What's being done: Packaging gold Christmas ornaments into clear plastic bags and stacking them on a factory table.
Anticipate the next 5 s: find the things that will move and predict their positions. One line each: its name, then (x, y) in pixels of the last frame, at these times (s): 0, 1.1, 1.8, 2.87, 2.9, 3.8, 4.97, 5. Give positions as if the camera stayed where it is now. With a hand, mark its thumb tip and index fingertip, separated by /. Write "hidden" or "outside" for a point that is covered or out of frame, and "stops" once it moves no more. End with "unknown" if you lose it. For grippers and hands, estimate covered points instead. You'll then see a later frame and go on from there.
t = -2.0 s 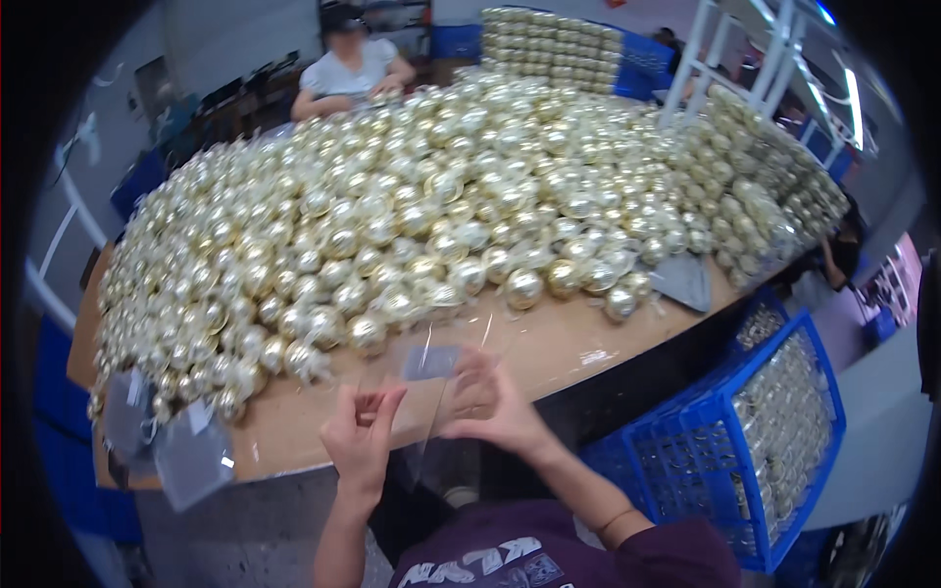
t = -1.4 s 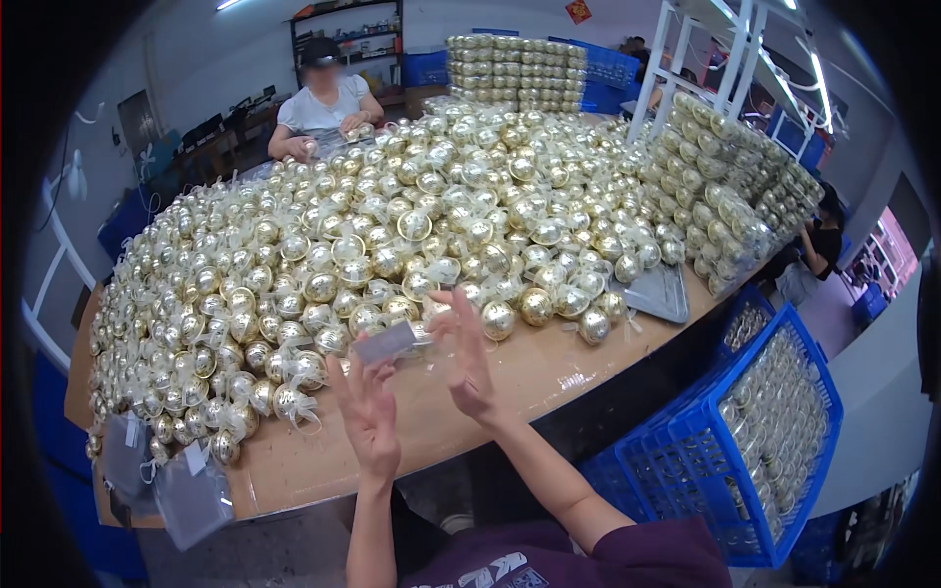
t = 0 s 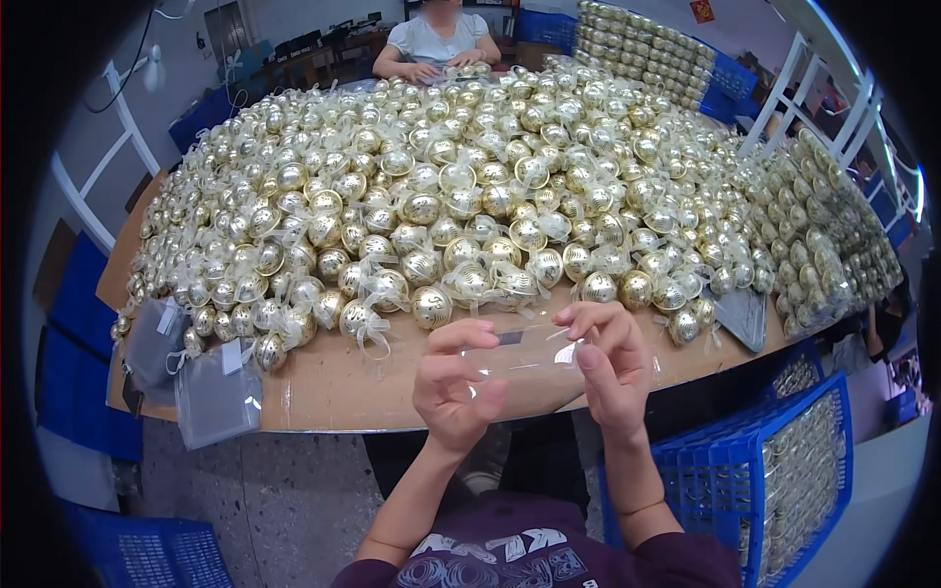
clear plastic ornament box: (526, 367) (503, 380) (519, 392) (432, 378) (426, 381) (476, 383) (525, 393) (520, 392)
gold ball ornament: (597, 290) (597, 290) (597, 290) (595, 296) (596, 296) (606, 366) (463, 381) (458, 382)
gold ball ornament: (635, 288) (635, 288) (635, 288) (635, 288) (635, 288) (635, 288) (571, 283) (579, 286)
left hand: (501, 386)/(463, 366) (485, 380)/(429, 378) (487, 395)/(477, 368) (355, 391)/(325, 347) (342, 396)/(307, 354) (414, 392)/(407, 354) (492, 434)/(476, 381) (491, 434)/(474, 381)
right hand: (578, 353)/(591, 345) (523, 381)/(527, 361) (533, 376)/(542, 362) (596, 313)/(601, 272) (594, 317)/(602, 273) (600, 390)/(616, 352) (582, 296)/(565, 264) (587, 308)/(576, 270)

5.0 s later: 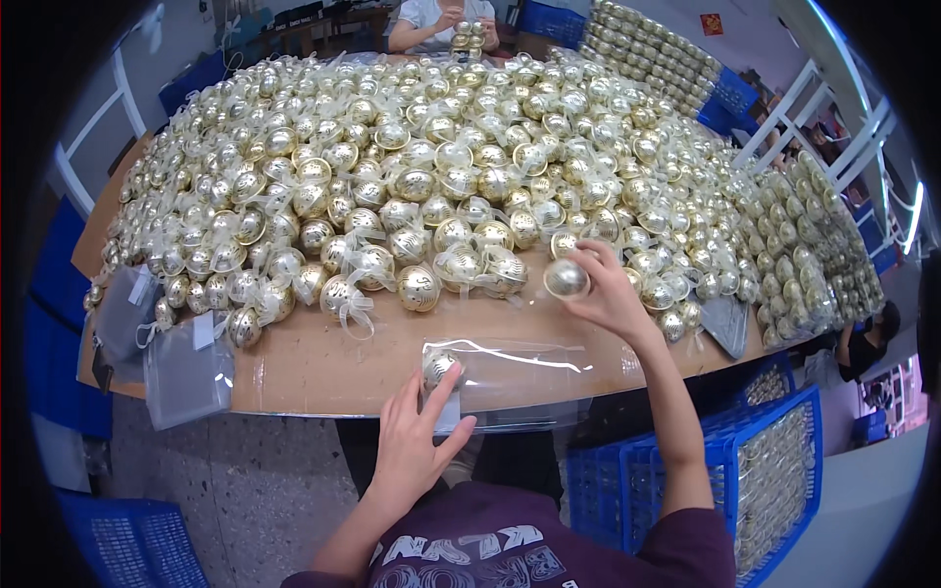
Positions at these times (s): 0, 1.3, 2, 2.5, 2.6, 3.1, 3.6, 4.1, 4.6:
clear plastic ornament box: (504, 382) (477, 378) (483, 379) (483, 376) (480, 377) (477, 377) (469, 366) stops
gold ball ornament: (441, 369) (415, 359) (424, 357) (421, 354) (420, 354) (418, 353) hidden hidden hidden
gold ball ornament: (566, 278) (402, 392) (409, 403) (443, 395) (442, 393) (391, 390) hidden hidden hidden
gold ball ornament: hidden hidden (519, 188) (587, 347) (583, 339) (469, 360) (464, 347) hidden hidden
gold ball ornament: hidden hidden hidden hidden hidden hidden hidden (493, 159) (550, 171)
left hand: (472, 424)/(457, 369) (460, 436)/(450, 372) (463, 434)/(450, 372) (451, 434)/(440, 368) (453, 435)/(442, 368) (455, 434)/(451, 371) (461, 429)/(462, 383) (479, 419)/(476, 375) (477, 396)/(479, 378)
right hand: (573, 300)/(565, 261) (556, 252)/(553, 248) (509, 217)/(532, 173) (584, 366)/(602, 321) (578, 368)/(595, 325) (478, 394)/(478, 352) (480, 374)/(483, 338) (505, 184)/(491, 159) (556, 187)/(538, 151)

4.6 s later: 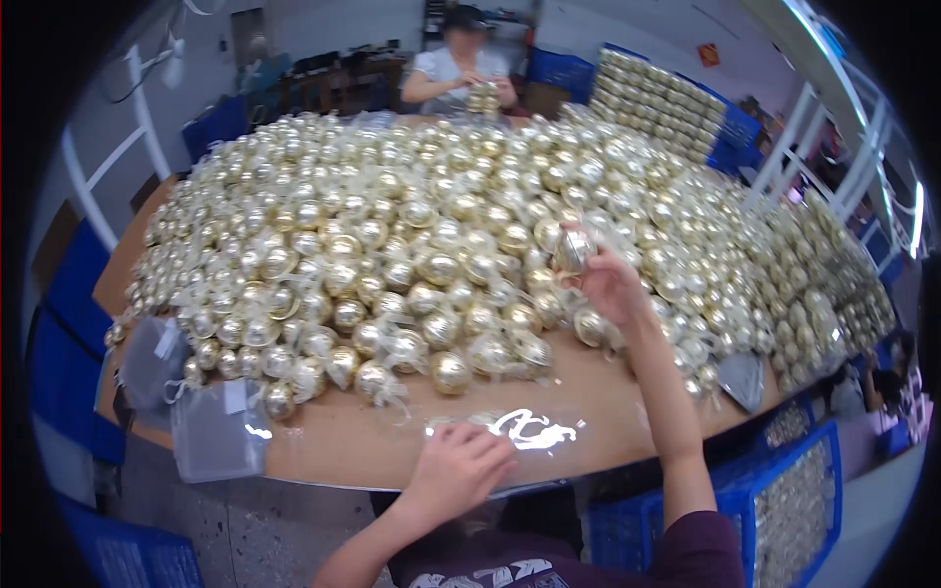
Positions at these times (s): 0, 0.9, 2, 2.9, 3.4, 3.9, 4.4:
clear plastic ornament box: (503, 445) (507, 449) hidden (517, 440) (513, 442) (505, 438) (522, 438)
gold ball ornament: (575, 250) (552, 459) hidden (489, 435) (489, 439) hidden hidden
gold ball ornament: hidden hidden (739, 334) (733, 374) (714, 394) (518, 412) (524, 419)
right hand: (581, 268)/(563, 229) (578, 464)/(561, 436) (734, 340)/(749, 321) (721, 390)/(736, 362) (709, 411)/(708, 365) (536, 442)/(541, 400) (753, 354)/(756, 337)

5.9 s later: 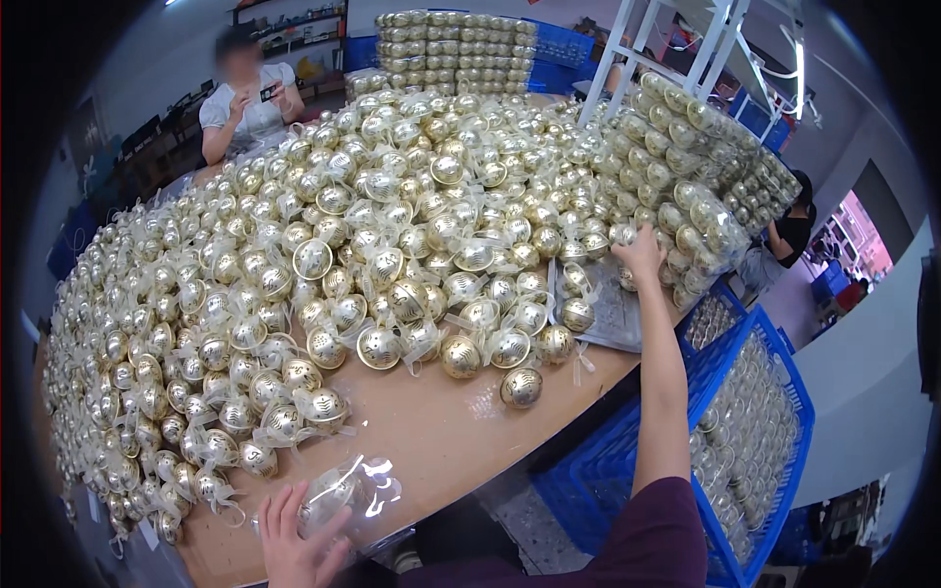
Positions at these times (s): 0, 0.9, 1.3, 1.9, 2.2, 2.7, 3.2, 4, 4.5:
clear plastic ornament box: (338, 504) (328, 520) (330, 516) (332, 513) (299, 506) (304, 509) (307, 513) (307, 517) (328, 513)
gold ball ornament: (335, 492) (335, 489) (338, 484) (341, 485) (261, 488) (281, 510) hidden hidden hidden
gold ball ornament: (623, 235) (414, 447) (426, 466) (379, 517) (328, 510) (326, 495) hidden hidden hidden
left hand: (346, 551)/(342, 520) (355, 538)/(356, 505) (352, 536)/(351, 502) (392, 538)/(371, 474) (375, 517)/(229, 514) (289, 518)/(269, 521) (280, 498)/(243, 511) (292, 511)/(248, 515) (303, 505)/(270, 459)
right hand: (612, 250)/(635, 230) (429, 477)/(402, 434) (445, 496)/(418, 448) (403, 518)/(380, 490) (381, 531)/(389, 447) (349, 481)/(361, 468) (322, 503)/(307, 480) (318, 493)/(311, 473) (331, 484)/(337, 477)

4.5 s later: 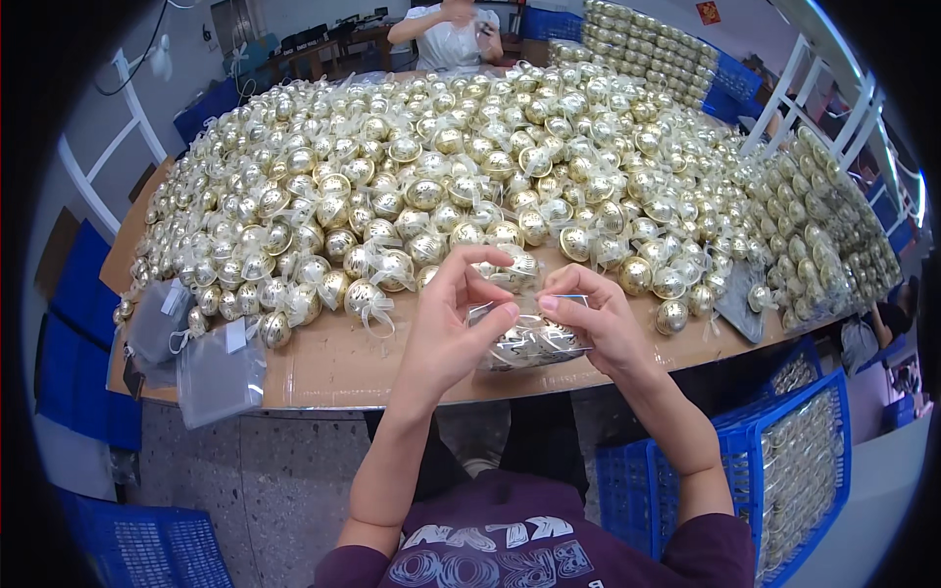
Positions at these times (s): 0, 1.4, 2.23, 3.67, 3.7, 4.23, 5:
clear plastic ornament box: (529, 326) (649, 298) (864, 264) (903, 216) (903, 217) (905, 223) (905, 239)
short stack of ornament boxes: hidden hidden hidden (845, 271) (845, 271) (858, 261) (815, 300)
left hand: (518, 307)/(507, 259) (508, 306)/(502, 296) (778, 249)/(758, 258) (797, 252)/(781, 276) (793, 252)/(778, 277) (827, 265)/(802, 265) (871, 253)/(854, 270)
right hand: (547, 301)/(551, 300) (510, 377)/(594, 298) (856, 296)/(875, 276) (820, 293)/(832, 274) (822, 291)/(835, 272) (862, 289)/(866, 279) (786, 330)/(809, 325)

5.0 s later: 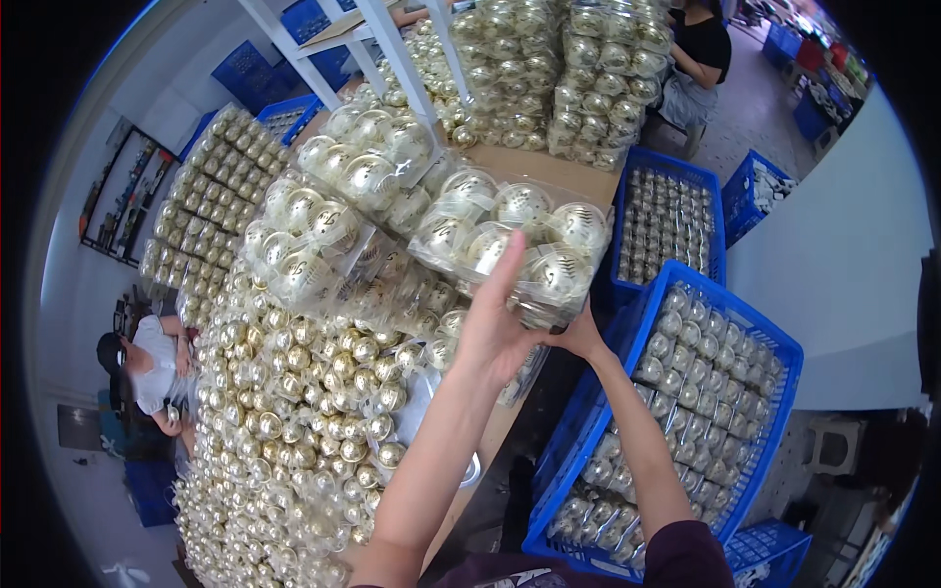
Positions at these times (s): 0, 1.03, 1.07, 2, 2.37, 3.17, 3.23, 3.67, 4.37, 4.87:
clear plastic ornament box: (512, 243) (479, 110) (479, 111) (456, 112) (441, 108) (441, 108) (441, 108) hidden hidden hidden
short stack of ornament boxes: (529, 301) (511, 175) (509, 177) (479, 174) (453, 163) (453, 163) (453, 163) hidden hidden hidden
clear box of gold ornaments: hidden (455, 316) (455, 316) (455, 316) (455, 316) (455, 316) (446, 317) (450, 102) hidden hidden
left hand: (513, 233)/(532, 240) (594, 189)/(525, 185) (588, 224)/(526, 201) (366, 307)/(389, 291) (362, 304)/(384, 286) (338, 288)/(361, 272) (342, 286)/(367, 269) (364, 322)/(376, 310) (419, 390)/(399, 368) (415, 343)/(395, 316)
right hand: (538, 337)/(572, 270) (523, 222)/(558, 170) (517, 225)/(551, 172) (482, 230)/(512, 183) (491, 220)/(499, 222) (456, 340)/(472, 260) (463, 398)/(461, 313) (500, 155)/(500, 67) (552, 85)/(529, 91) (507, 385)/(512, 312)

